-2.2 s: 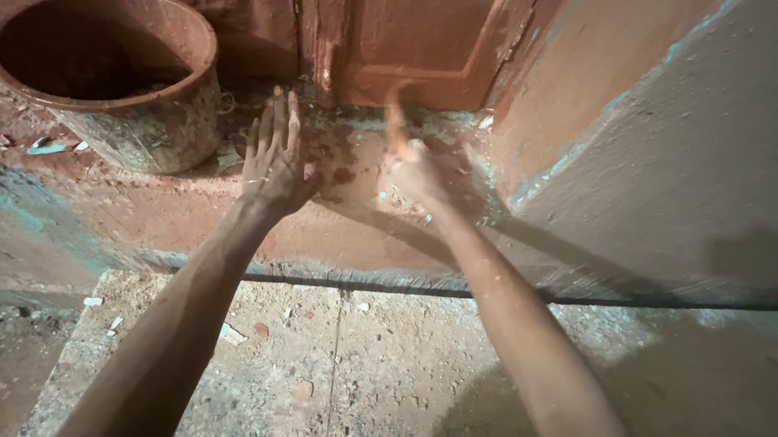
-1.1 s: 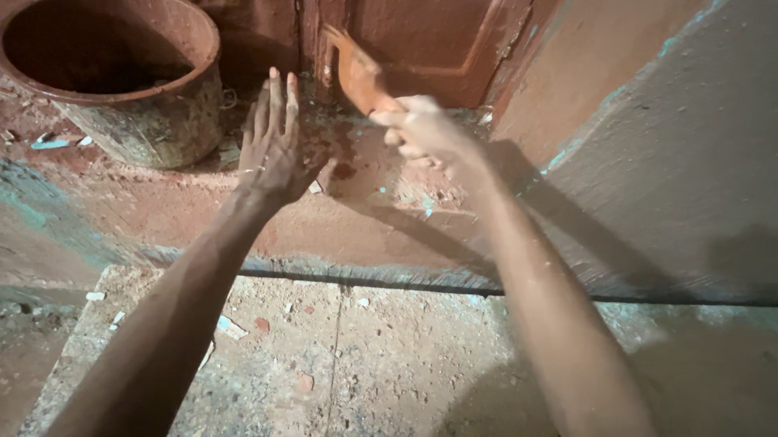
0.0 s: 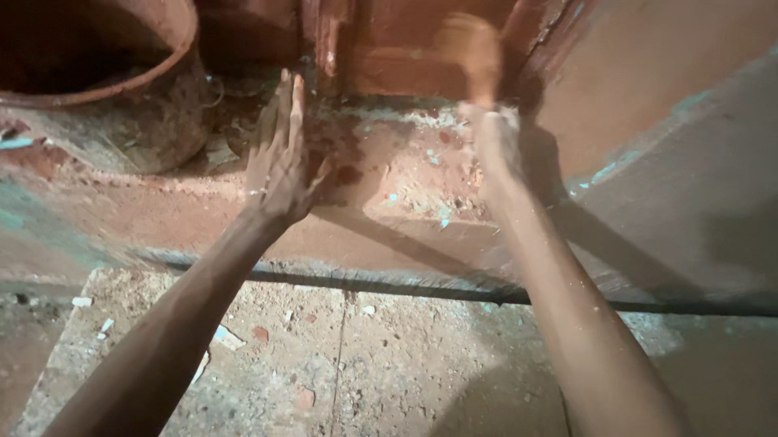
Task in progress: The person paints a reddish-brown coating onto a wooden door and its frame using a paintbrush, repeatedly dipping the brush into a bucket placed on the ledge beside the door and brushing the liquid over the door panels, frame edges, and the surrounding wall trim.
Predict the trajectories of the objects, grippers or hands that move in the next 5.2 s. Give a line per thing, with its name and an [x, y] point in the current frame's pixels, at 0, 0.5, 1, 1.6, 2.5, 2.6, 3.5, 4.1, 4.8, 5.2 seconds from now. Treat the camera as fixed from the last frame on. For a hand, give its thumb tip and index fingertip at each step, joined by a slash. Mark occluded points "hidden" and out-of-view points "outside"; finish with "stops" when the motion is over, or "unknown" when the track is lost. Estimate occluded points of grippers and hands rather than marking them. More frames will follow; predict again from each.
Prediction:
orange paintbrush: [481, 70] [347, 115] [530, 119] [394, 106] [411, 98] [476, 102] [470, 110] [341, 122] [466, 109] [358, 115]
left hand: [339, 159]/[290, 80] [341, 164]/[286, 81] [338, 166]/[290, 88] [330, 163]/[284, 84] [321, 163]/[275, 81] [321, 162]/[274, 79] [324, 158]/[279, 74] [328, 167]/[281, 75] [326, 162]/[302, 89] [321, 174]/[285, 87]
right hand: [464, 105]/[468, 108] [368, 159]/[369, 149] [509, 145]/[498, 155] [410, 151]/[415, 146] [430, 148]/[437, 153] [473, 141]/[480, 149] [457, 147]/[471, 148] [350, 162]/[356, 160] [448, 139]/[455, 157] [374, 164]/[376, 163]

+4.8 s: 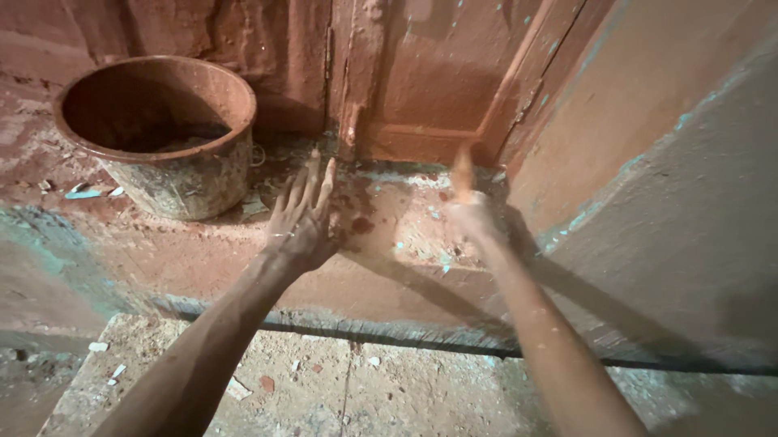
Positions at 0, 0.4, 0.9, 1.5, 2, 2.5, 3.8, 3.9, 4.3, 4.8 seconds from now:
orange paintbrush: [462, 177] [371, 181] [487, 183] [454, 164] [417, 160] [518, 180] [389, 178] [375, 182] [490, 163] [419, 169]
left hand: [342, 219]/[326, 159] [336, 230]/[312, 158] [339, 224]/[317, 158] [340, 223]/[311, 153] [345, 217]/[315, 148] [344, 214]/[319, 152] [339, 221]/[315, 153] stops
right hand: [447, 202]/[454, 217] [384, 222]/[385, 221] [468, 215]/[472, 221] [454, 208]/[458, 213] [414, 181]/[416, 198] [494, 204]/[493, 216] [399, 207]/[396, 213] [404, 208]/[399, 216] [464, 184]/[463, 192] [431, 206]/[425, 207]

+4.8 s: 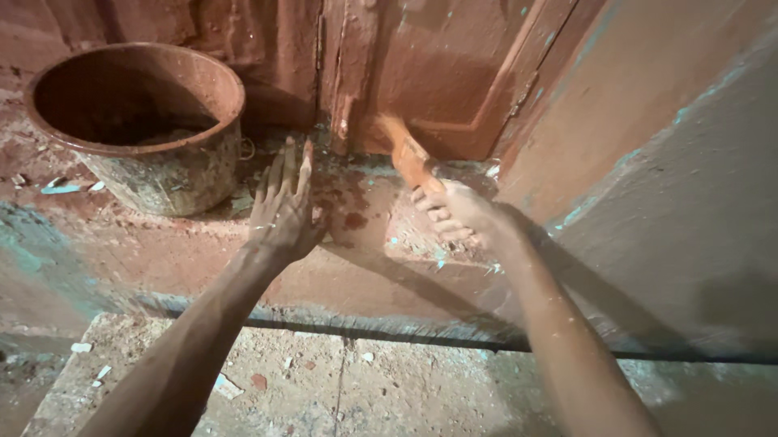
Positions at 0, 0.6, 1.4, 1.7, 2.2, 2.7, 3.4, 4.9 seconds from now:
orange paintbrush: [412, 163] [489, 174] [480, 156] [434, 164] [457, 156] [405, 164] [469, 177] [494, 166]
left hand: [332, 211]/[302, 144] [332, 212]/[306, 147] [329, 220]/[301, 145] [331, 221]/[313, 150] [335, 228]/[314, 150] [340, 210]/[309, 144] [344, 212]/[307, 143] [333, 214]/[303, 147]
right hand: [425, 201]/[418, 202] [455, 176]/[452, 188] [458, 178]/[454, 184] [421, 185]/[425, 198] [469, 174]/[460, 191] [413, 176]/[407, 195] [446, 171]/[431, 185] [470, 169]/[461, 169]

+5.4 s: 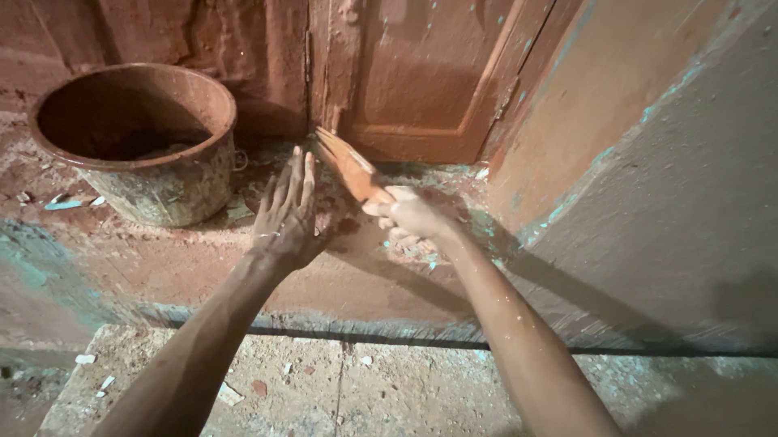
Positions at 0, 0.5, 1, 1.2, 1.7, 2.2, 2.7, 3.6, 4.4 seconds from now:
orange paintbrush: [359, 178] [458, 168] [404, 171] [473, 169] [378, 174] [464, 162] [384, 173] [481, 166] [423, 160]
left hand: [336, 216]/[304, 155] [347, 224]/[306, 151] [345, 222]/[312, 157] [343, 220]/[312, 157] [340, 221]/[307, 157] [349, 225]/[309, 155] [342, 225]/[302, 150] stops
right hand: [372, 209]/[370, 202] [452, 165]/[455, 162] [414, 202]/[415, 209] [459, 187]/[457, 197] [374, 204]/[379, 205] [450, 189]/[453, 196] [392, 208]/[395, 209] [476, 152]/[472, 172] [419, 184]/[414, 197]

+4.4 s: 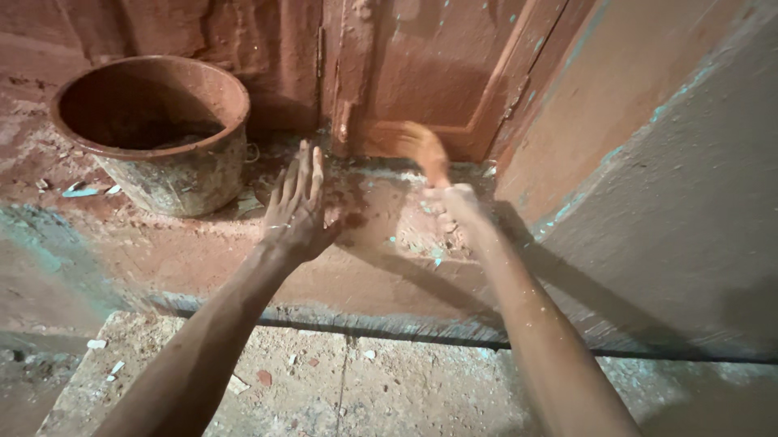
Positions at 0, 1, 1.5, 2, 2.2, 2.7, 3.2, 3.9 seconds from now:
orange paintbrush: [432, 158] [429, 158] [421, 162] [457, 162] [485, 184] [377, 181] [402, 96] [417, 58]
left hand: [347, 218]/[311, 149] [353, 219]/[318, 151] [352, 220]/[319, 147] [363, 218]/[326, 148] [364, 216]/[329, 145] [360, 221]/[319, 145] [364, 217]/[325, 142] [366, 215]/[333, 141]
right hand: [427, 182]/[422, 195] [428, 191]/[426, 196] [413, 188]/[416, 186] [450, 182]/[447, 182] [460, 190]/[450, 199] [382, 207]/[390, 215] [394, 153]/[404, 146] [400, 105]/[434, 82]

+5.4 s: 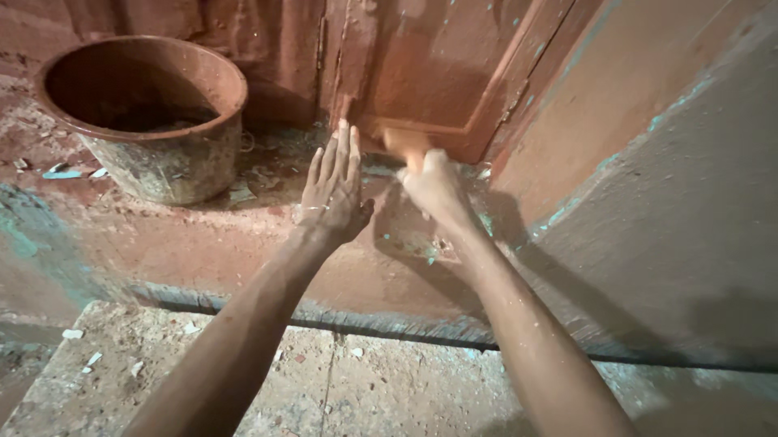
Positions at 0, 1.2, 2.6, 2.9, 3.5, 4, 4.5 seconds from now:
orange paintbrush: [410, 146] [427, 143] [477, 126] [453, 193] [469, 90] [448, 94] [420, 172]
left hand: [376, 200]/[348, 130] [386, 205]/[372, 124] [391, 209]/[376, 131] [391, 209]/[375, 131] [387, 202]/[368, 124] [388, 205]/[367, 121] [384, 205]/[363, 119]
right hand: [409, 167]/[418, 179] [429, 182]/[440, 179] [460, 168]/[479, 156] [451, 211]/[469, 202] [450, 140]/[470, 141] [436, 128]/[453, 138] [418, 205]/[429, 205]

